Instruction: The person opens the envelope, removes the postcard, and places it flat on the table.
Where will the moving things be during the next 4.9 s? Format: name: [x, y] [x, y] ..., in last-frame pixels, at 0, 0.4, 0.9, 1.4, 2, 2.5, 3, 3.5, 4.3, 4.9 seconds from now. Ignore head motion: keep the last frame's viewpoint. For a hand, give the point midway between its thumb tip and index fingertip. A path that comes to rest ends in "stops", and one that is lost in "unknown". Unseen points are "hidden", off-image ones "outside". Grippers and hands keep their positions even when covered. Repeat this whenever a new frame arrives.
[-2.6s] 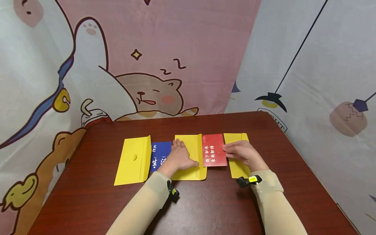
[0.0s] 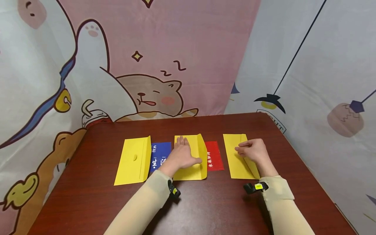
left hand: [198, 149] [211, 147] [235, 154] [243, 158] [241, 160] unknown
right hand: [242, 148] [251, 146] [252, 150] [252, 154] [251, 154] [254, 153] [265, 149] [268, 151] [265, 153] [263, 152]

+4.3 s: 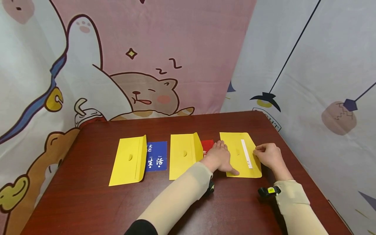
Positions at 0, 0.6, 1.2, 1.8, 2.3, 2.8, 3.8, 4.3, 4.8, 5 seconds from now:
left hand: [238, 159] [244, 156] [246, 153] stops

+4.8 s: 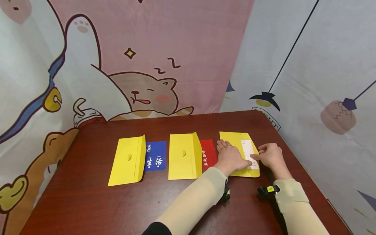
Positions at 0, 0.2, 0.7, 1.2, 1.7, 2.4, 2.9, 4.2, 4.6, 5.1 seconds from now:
white postcard: [248, 153] [250, 154] [251, 154] [252, 154] [254, 154] [259, 154] [264, 153] [272, 155] [266, 157] [265, 157]
right hand: [260, 154] [261, 154] [262, 154] [265, 153] [268, 153] [274, 153] [280, 153] [289, 154] [288, 154] [285, 154]

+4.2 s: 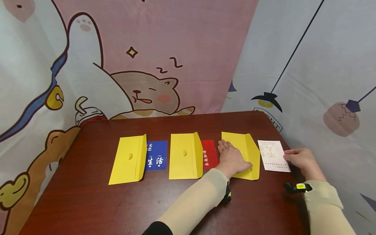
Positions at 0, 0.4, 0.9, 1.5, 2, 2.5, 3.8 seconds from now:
right hand: [291, 156] [290, 156] [287, 156] [285, 154] [286, 153] [285, 153] [273, 133]

